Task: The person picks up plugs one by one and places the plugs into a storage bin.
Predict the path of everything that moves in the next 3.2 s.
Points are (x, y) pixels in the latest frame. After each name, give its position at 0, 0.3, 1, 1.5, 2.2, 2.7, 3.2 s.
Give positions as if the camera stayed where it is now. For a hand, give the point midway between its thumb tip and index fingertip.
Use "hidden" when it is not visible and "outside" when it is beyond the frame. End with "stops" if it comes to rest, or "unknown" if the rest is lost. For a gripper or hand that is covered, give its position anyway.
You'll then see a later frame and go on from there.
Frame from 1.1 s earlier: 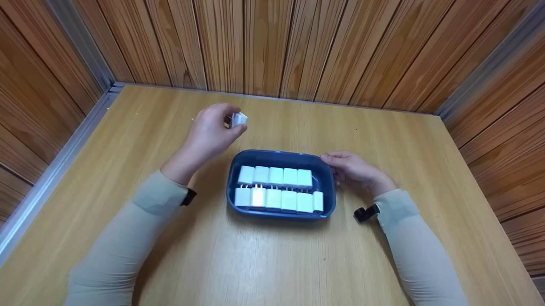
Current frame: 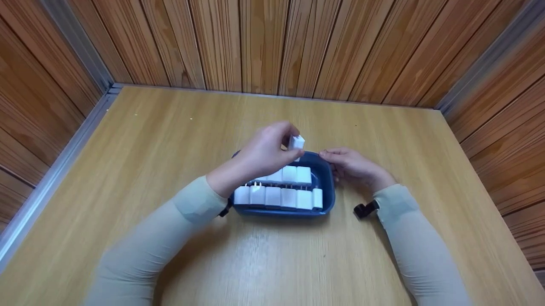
white plug adapter: (297, 144) (305, 148) (314, 156) (315, 166) (316, 169) (318, 170) (318, 174)
left hand: (306, 146) (314, 149) (322, 157) (324, 164) (324, 168) (324, 169) (326, 172)

